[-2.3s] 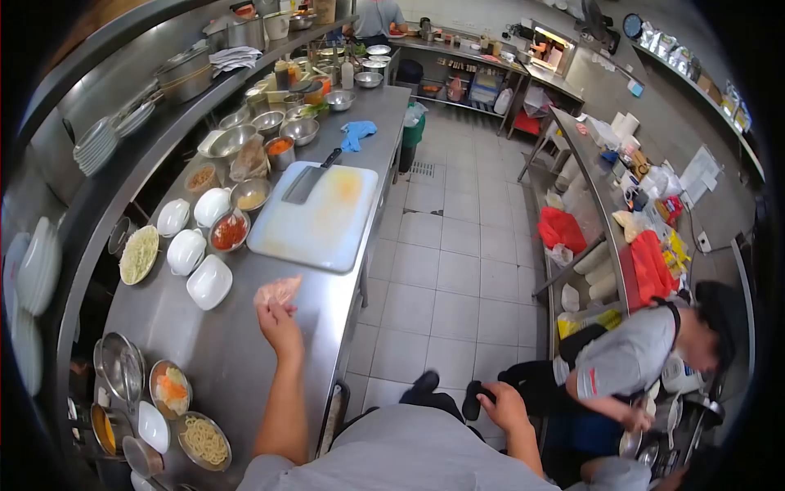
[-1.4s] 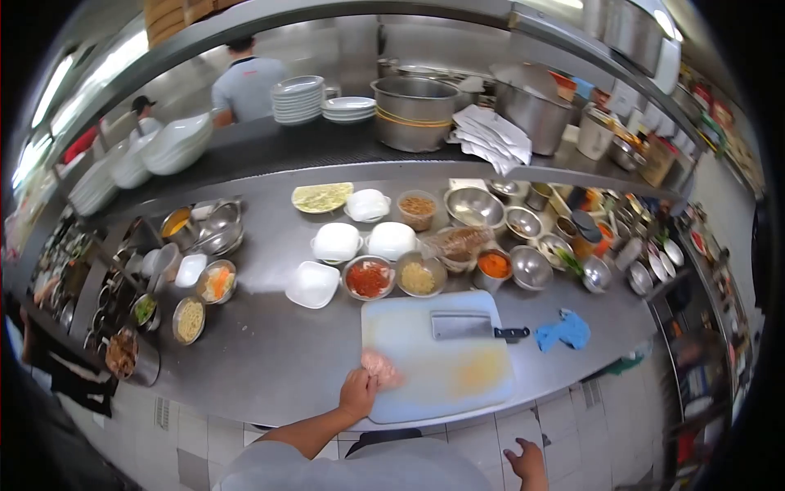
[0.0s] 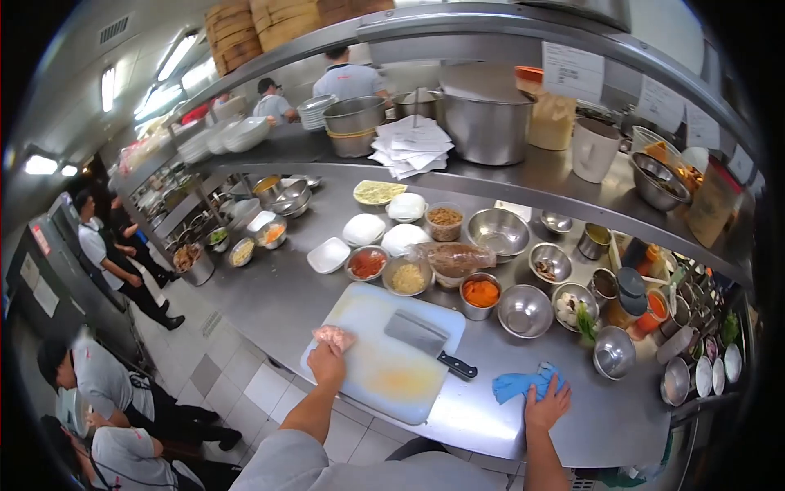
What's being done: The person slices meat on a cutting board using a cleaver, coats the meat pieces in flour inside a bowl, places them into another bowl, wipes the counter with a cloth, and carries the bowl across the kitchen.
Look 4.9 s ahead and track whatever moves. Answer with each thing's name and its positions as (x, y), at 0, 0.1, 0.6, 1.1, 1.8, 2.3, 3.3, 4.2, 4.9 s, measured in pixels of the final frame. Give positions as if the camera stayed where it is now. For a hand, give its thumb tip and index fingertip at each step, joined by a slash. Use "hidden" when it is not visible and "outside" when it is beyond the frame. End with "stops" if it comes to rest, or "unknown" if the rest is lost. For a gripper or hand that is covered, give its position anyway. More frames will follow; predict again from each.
clear plastic bag of raw meat: (334, 338) (335, 337) (334, 338) (333, 338) (334, 338) (333, 338) (334, 338) (395, 364) (467, 372)
black-handled cleaver: (426, 340) (426, 340) (426, 340) (426, 340) (426, 340) (426, 340) (426, 340) (459, 407) (441, 387)
blue cloth: (525, 384) (526, 384) (527, 384) (526, 383) (526, 382) (526, 384) (521, 443) (534, 430) (534, 430)
left hand: (334, 339)/(333, 348) (335, 341)/(333, 349) (333, 342)/(331, 348) (333, 342)/(332, 347) (333, 342)/(331, 348) (333, 343)/(332, 348) (333, 343)/(331, 349) (387, 353)/(389, 360) (437, 362)/(441, 360)

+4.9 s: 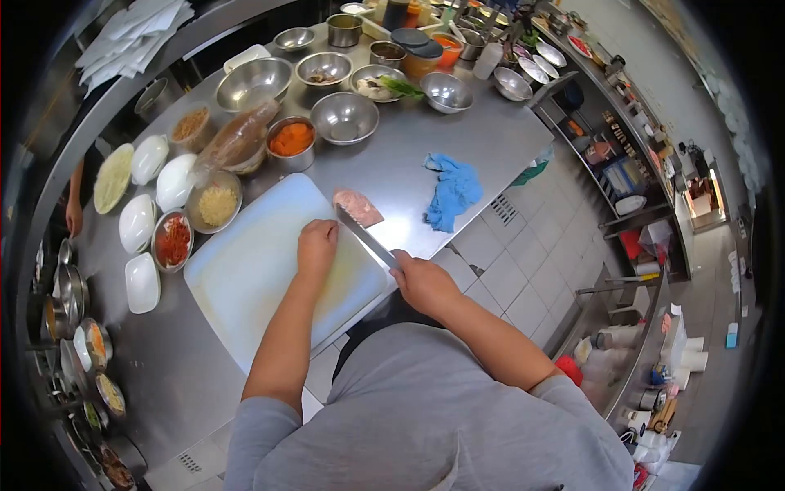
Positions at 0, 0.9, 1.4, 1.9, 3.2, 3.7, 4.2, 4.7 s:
black-handled cleaver: (365, 237) (356, 229) (341, 226) (283, 257) stops
blue cloth: (451, 190) (451, 190) (451, 190) (451, 190) (492, 142) stops
deep metal bowl of flour: hidden hidden hidden hidden hidden outside (442, 183) (425, 164)
small steel mixing bowl: (446, 92) (446, 92) (446, 92) (446, 92) (446, 92) (446, 92) (459, 88) (463, 134)
left hand: (334, 226)/(333, 222) (327, 227)/(326, 225) (265, 262)/(264, 259) (361, 223)/(363, 225) unknown
right hand: (397, 268)/(401, 257) (378, 257)/(384, 246) (381, 273)/(381, 254) (401, 244)/(397, 202) (515, 143)/(515, 122) (515, 142)/(514, 123) (484, 106)/(485, 91) (494, 153)/(496, 131)

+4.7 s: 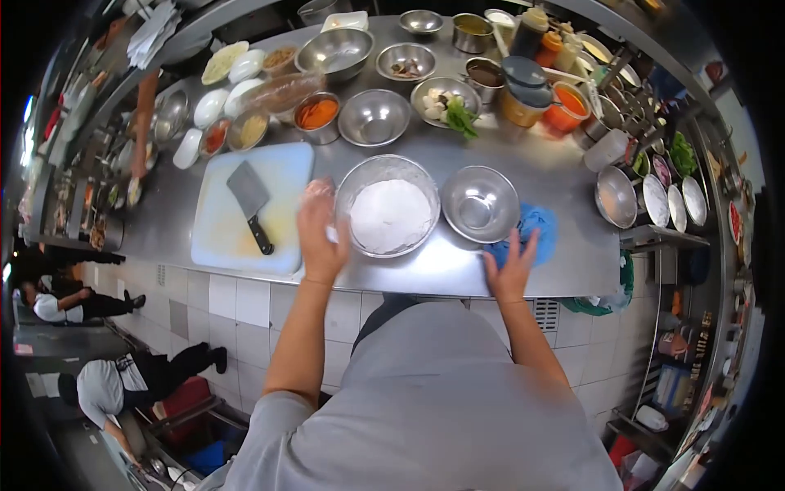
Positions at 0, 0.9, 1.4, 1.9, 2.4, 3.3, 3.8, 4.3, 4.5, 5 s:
clear plastic bag of raw meat: (319, 194) (326, 210) (323, 209) (324, 214) (318, 217) (332, 212) stops
slice of raw meat: hidden hidden hidden hidden hidden (341, 186) (397, 217) (392, 220) (402, 196) (398, 215)
left hand: (350, 216)/(333, 198) (322, 217)/(322, 208) (326, 224)/(324, 211) (322, 215)/(318, 203) (320, 205)/(318, 198) (322, 145)/(342, 157) (392, 236)/(397, 230) (396, 208)/(397, 191) (400, 197)/(408, 182) (410, 228)/(414, 213)

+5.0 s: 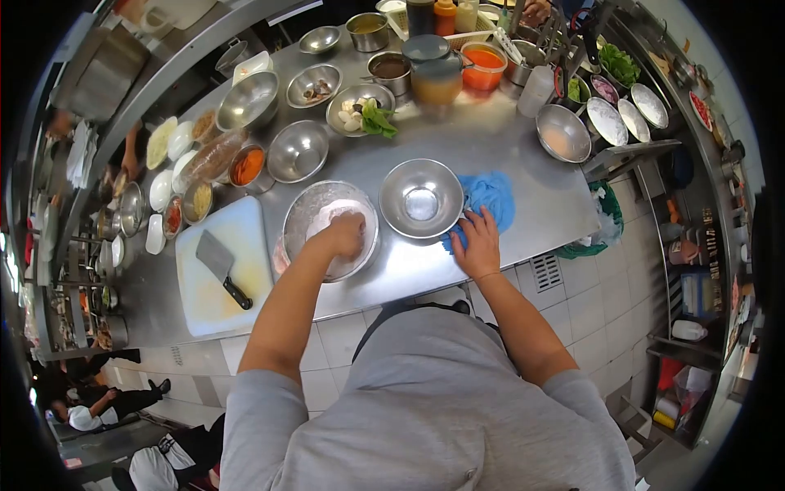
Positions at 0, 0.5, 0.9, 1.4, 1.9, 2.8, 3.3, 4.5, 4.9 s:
slice of raw meat: (350, 233) (349, 241) (339, 237) (345, 241) (348, 229) (351, 187) (428, 199) stops
left hand: (361, 242)/(361, 227) (339, 253)/(344, 245) (321, 226)/(327, 216) (340, 266)/(336, 246) (334, 216)/(333, 212) (352, 195)/(347, 173) (344, 234)/(338, 210) (336, 154)/(313, 140) (282, 273)/(279, 264)

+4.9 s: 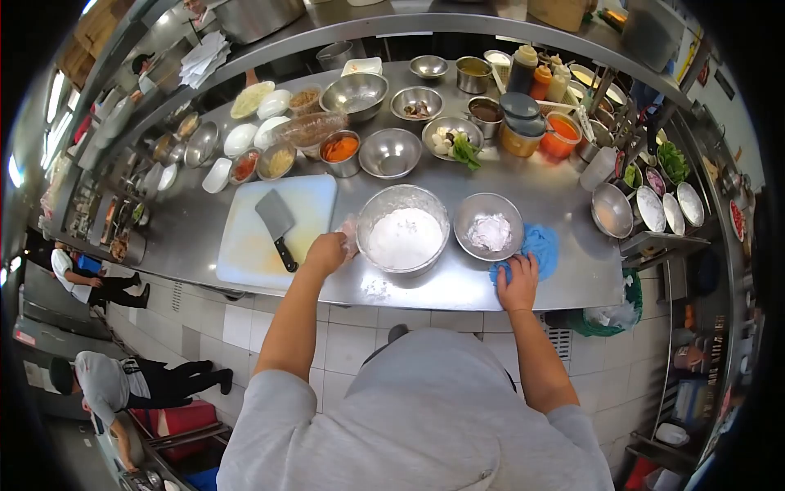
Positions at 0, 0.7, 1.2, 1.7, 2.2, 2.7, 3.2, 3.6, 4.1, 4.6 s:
slice of raw meat: hidden hidden (321, 223) (353, 195) (398, 233) (410, 227) (412, 239) (412, 239) (404, 248) (389, 226)
left hand: (345, 248)/(343, 240) (340, 239)/(340, 235) (314, 219)/(326, 203) (349, 198)/(335, 169) (386, 206)/(392, 204) (385, 225)/(391, 222) (395, 244)/(402, 239) (392, 236)/(399, 236) (405, 244)/(400, 239) (388, 228)/(386, 216)
right hand: (503, 266)/(510, 256) (502, 265)/(508, 256) (504, 266)/(510, 256) (505, 266)/(511, 256) (406, 240)/(407, 216) (402, 237)/(403, 210) (409, 243)/(409, 226) (405, 240)/(403, 233) (488, 254)/(515, 231) (512, 272)/(523, 259)

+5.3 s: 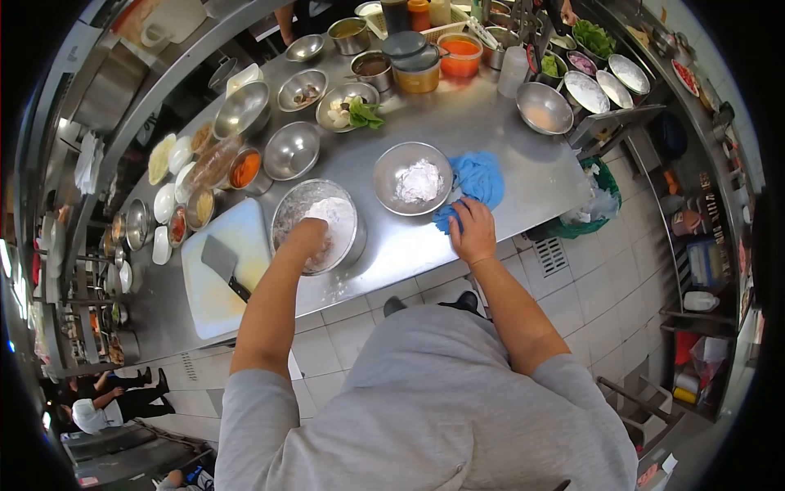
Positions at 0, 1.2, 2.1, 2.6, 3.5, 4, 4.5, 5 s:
clear plastic bag of raw meat: hidden hidden hidden (283, 271) (301, 286) (300, 285) (274, 296) (288, 293)
blue cloth: (473, 184) (475, 183) (473, 183) (467, 186) (460, 198) stops
slice of raw meat: (319, 249) (336, 221) (395, 172) (418, 181) stops
slice of raw meat: hidden hidden hidden hidden hidden hidden (256, 276) (280, 246)
left hand: (320, 236)/(321, 229) (340, 228)/(333, 210) (348, 153)/(344, 138) (277, 268)/(277, 259) (312, 296)/(303, 285) (294, 293)/(288, 291) (253, 279)/(247, 263) (267, 238)/(272, 226)
right hand: (453, 215)/(456, 202) (454, 216)/(455, 203) (453, 217)/(454, 204) (448, 218)/(448, 204) (320, 296)/(325, 289) (330, 280)/(333, 275) (295, 290)/(295, 273) (294, 243)/(291, 231)

